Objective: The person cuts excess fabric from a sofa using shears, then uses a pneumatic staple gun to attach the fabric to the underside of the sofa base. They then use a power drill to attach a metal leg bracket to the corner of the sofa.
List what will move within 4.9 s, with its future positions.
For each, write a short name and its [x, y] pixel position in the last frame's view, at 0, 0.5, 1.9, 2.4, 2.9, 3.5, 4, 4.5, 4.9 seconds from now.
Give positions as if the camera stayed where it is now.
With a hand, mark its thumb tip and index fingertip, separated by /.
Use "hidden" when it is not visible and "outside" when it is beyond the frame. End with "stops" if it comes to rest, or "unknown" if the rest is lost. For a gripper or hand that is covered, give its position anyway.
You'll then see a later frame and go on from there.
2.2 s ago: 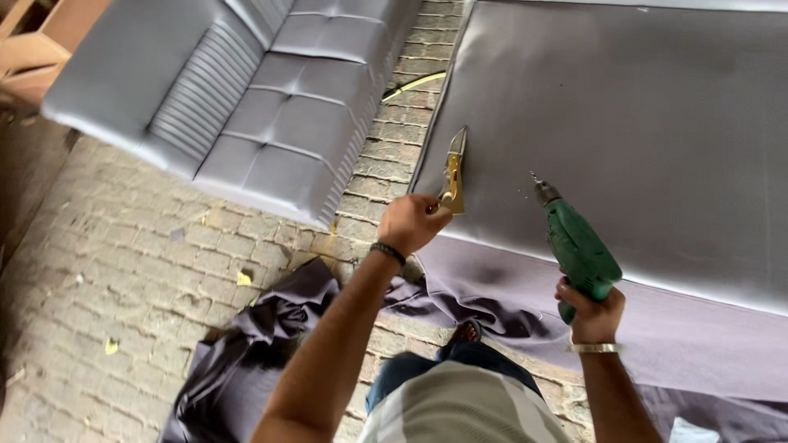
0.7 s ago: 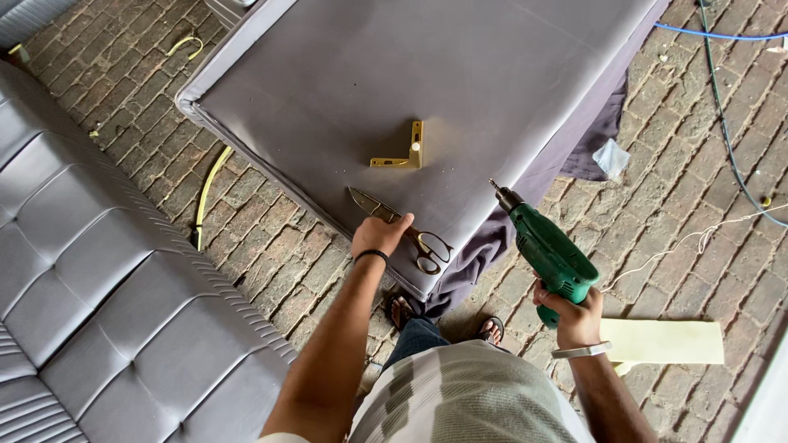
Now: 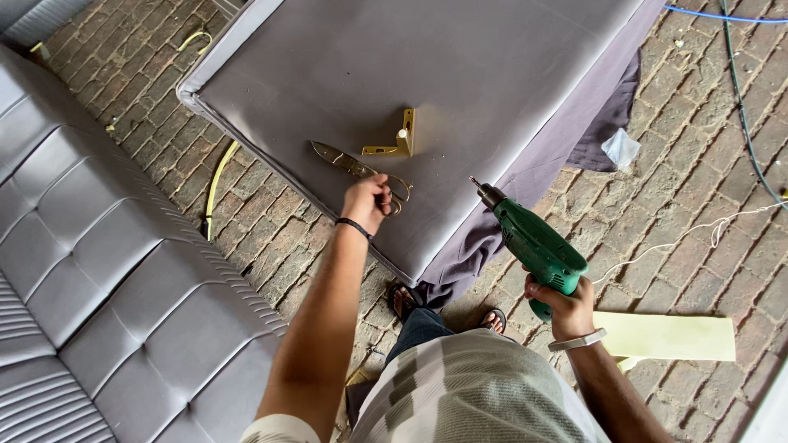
green corded power drill: [538, 247] [536, 257] [511, 255] [531, 290] [562, 340] [472, 335] [459, 320] [447, 311] [456, 310]
gold metal leg bracket: [399, 140] [399, 140] [399, 140] [422, 128] [449, 243] [436, 230] [433, 241] stops
brass-handled shears: [363, 172] [384, 129] stops
black screw: hidden hidden [431, 183] [490, 183] [541, 225] [410, 254] [382, 253] [378, 247] [381, 245]
left hand: [376, 183]/[382, 178] [407, 162]/[414, 154] [418, 181]/[424, 188] [404, 144]/[404, 138] [441, 234]/[445, 245] [396, 215]/[396, 214] [385, 233]/[387, 228] [382, 233]/[383, 229] [381, 230]/[380, 227]
right hand: [535, 290]/[533, 268] [532, 298]/[530, 276] [508, 297]/[508, 271] [509, 324]/[518, 297] [529, 364]/[539, 343] [472, 364]/[475, 345] [464, 349]/[463, 338] [452, 338]/[449, 328] [459, 340]/[456, 328]

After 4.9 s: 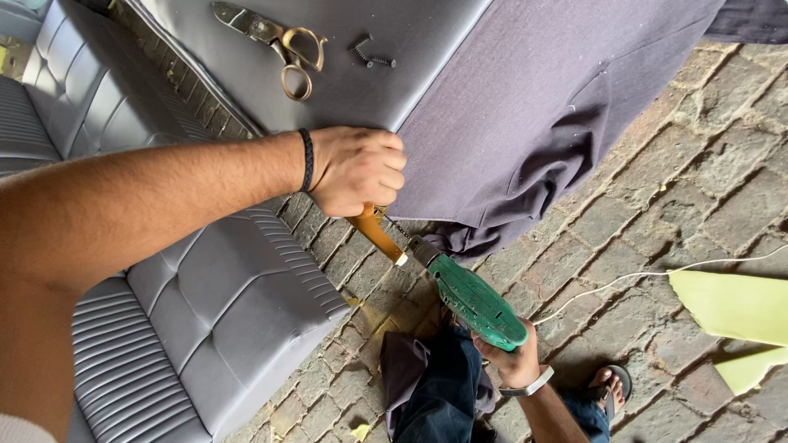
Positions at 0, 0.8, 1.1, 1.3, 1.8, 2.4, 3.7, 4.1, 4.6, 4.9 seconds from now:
green corded power drill: [475, 303] [470, 290] [465, 285] [470, 288] [470, 285] [511, 299] [587, 260] [576, 275] [557, 282] [540, 274]
gold metal leg bracket: [376, 233] [374, 239] [377, 236] [381, 239] [382, 237] [359, 224] stops
black screw: [383, 62] [383, 62] [383, 62] [383, 62] [383, 62] [383, 62] [428, 206] [422, 213] [423, 193] [422, 187]
left hand: [360, 199]/[356, 195] [355, 208]/[353, 203] [357, 205]/[353, 203] [363, 207]/[359, 204] [380, 214]/[370, 206] [368, 99]/[377, 54] [407, 200]/[420, 198] [413, 200]/[425, 201] [443, 192]/[451, 193] [440, 193]/[445, 179]
right hand: [474, 342]/[472, 327] [466, 331]/[459, 309] [464, 327]/[456, 307] [464, 324]/[456, 304] [466, 324]/[458, 301] [504, 343]/[498, 311] [603, 336]/[565, 290] [615, 287]/[571, 283] [567, 297]/[571, 257] [551, 294]/[558, 265]

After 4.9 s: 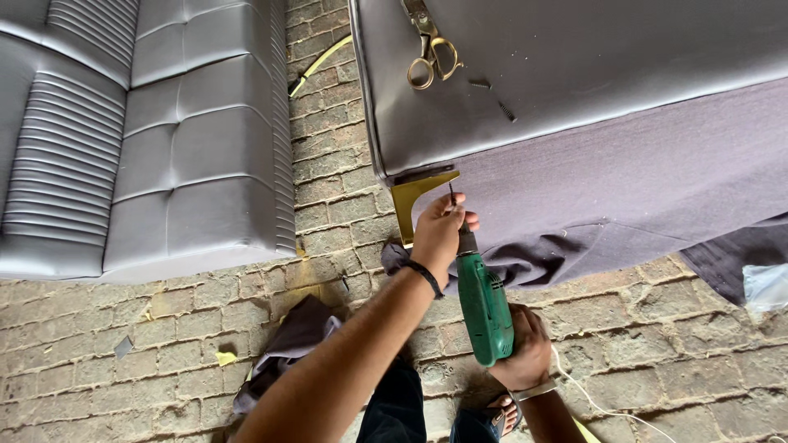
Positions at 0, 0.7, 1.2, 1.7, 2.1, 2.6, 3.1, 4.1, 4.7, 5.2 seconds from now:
green corded power drill: [483, 308] [466, 296] [470, 298] [474, 295] [476, 300] [475, 298] [474, 286] [496, 287] [516, 286] [487, 325]
black screw: [451, 192] [437, 183] [445, 183] [450, 183] [448, 184] [448, 186] [450, 182] hidden hidden hidden
black screw: [506, 111] [506, 111] [506, 111] [506, 111] [506, 111] [506, 111] [506, 111] [506, 111] [456, 131] [410, 240]
left hand: [455, 205]/[463, 198] [427, 181]/[444, 187] [434, 178]/[452, 185] [440, 184]/[457, 186] [419, 201]/[413, 119] [419, 199]/[423, 135] [422, 197]/[425, 135] [474, 155]/[458, 116] [445, 128]/[447, 124] [404, 232]/[415, 232]
right hand: [481, 326]/[499, 309] [471, 315]/[489, 297] [470, 316]/[488, 301] [473, 313]/[495, 299] [476, 323]/[500, 298] [475, 313]/[492, 295] [477, 297]/[488, 284] [502, 316]/[502, 313] [509, 320]/[511, 312] [483, 356]/[485, 342]

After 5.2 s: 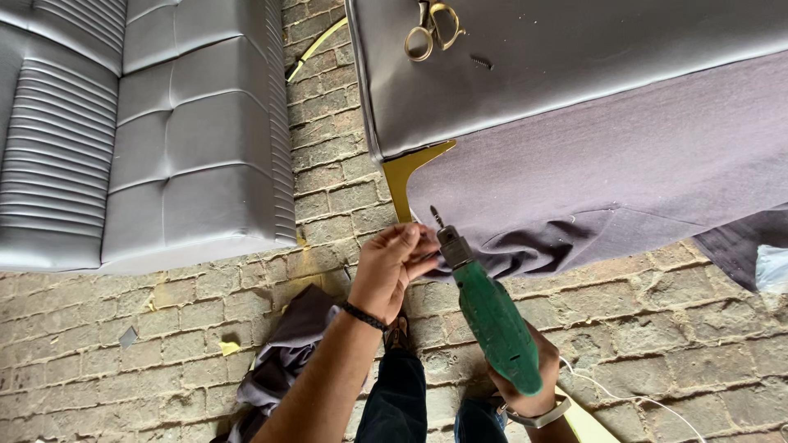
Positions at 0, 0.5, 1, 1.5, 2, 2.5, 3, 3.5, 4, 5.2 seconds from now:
green corded power drill: [496, 324] [482, 346] [484, 363] [474, 347] [385, 341] [384, 338] [393, 335] [414, 334] [412, 309] [463, 324]
black screw: [419, 234] [419, 226] [420, 225] [408, 212] [236, 202] [244, 216] hidden hidden hidden hidden
black screw: [481, 62] [481, 62] [481, 62] [481, 62] [481, 62] [481, 62] [481, 62] [481, 62] [481, 62] [435, 134]
left hand: [413, 227]/[423, 228] [414, 213]/[422, 224] [429, 224]/[432, 236] [420, 227]/[432, 220] [330, 250]/[298, 187] [326, 251]/[320, 217] [303, 240]/[317, 239] [400, 119]/[371, 72] [398, 126]/[374, 76] [454, 123]/[448, 118]
right hand: [492, 355]/[494, 341] [484, 367]/[486, 349] [484, 379]/[489, 348] [475, 367]/[478, 343] [407, 359]/[409, 335] [410, 351]/[413, 337] [392, 355]/[415, 330] [409, 341]/[421, 320] [407, 331]/[419, 311] [463, 360]/[466, 349]

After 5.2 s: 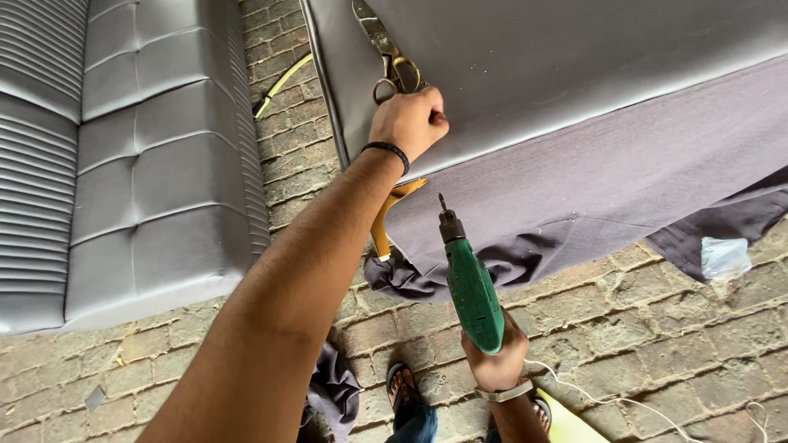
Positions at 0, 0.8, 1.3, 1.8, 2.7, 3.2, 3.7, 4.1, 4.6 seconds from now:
green corded power drill: [473, 294] [483, 343] [491, 355] [500, 372] [453, 331] [444, 319] [449, 318] [444, 317] [448, 303]
black screw: [441, 117] [428, 247] [421, 246] [433, 257] [400, 219] [404, 206] [406, 201] [411, 206] hidden
left hand: [443, 116]/[437, 112] [415, 221]/[424, 219] [423, 233]/[432, 234] [435, 247]/[444, 249] [398, 240]/[407, 210] [394, 226]/[405, 205] [362, 119]/[342, 117] [370, 134]/[349, 128] [375, 137]/[353, 128]
right hand: [477, 327]/[478, 316] [480, 367]/[485, 343] [492, 379]/[496, 351] [497, 391]/[504, 364] [453, 344]/[457, 333] [446, 337]/[452, 314] [452, 332]/[455, 312] [448, 330]/[449, 312] [447, 313]/[452, 310]

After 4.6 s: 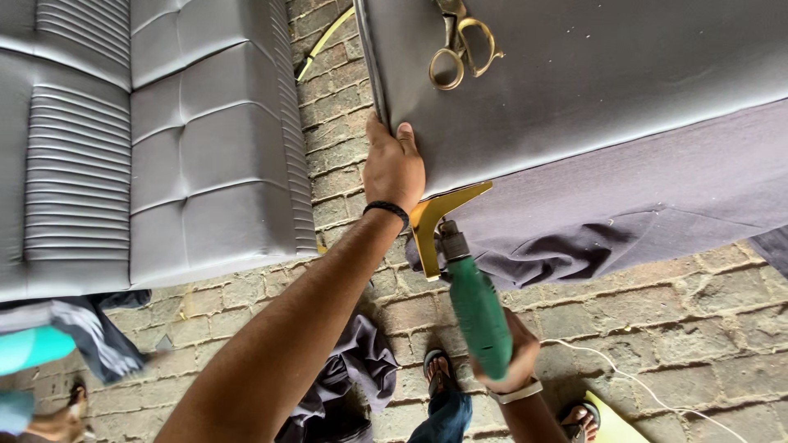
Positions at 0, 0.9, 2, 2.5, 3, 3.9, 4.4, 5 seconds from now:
green corded power drill: [479, 314] [513, 332] outside outside outside hidden hidden outside
left hand: [405, 124]/[378, 111] [404, 120]/[375, 111] [441, 234]/[418, 204] [665, 225]/[641, 169] outside unknown
right hand: [477, 326]/[483, 321] [521, 370]/[540, 340] outside outside outside unknown

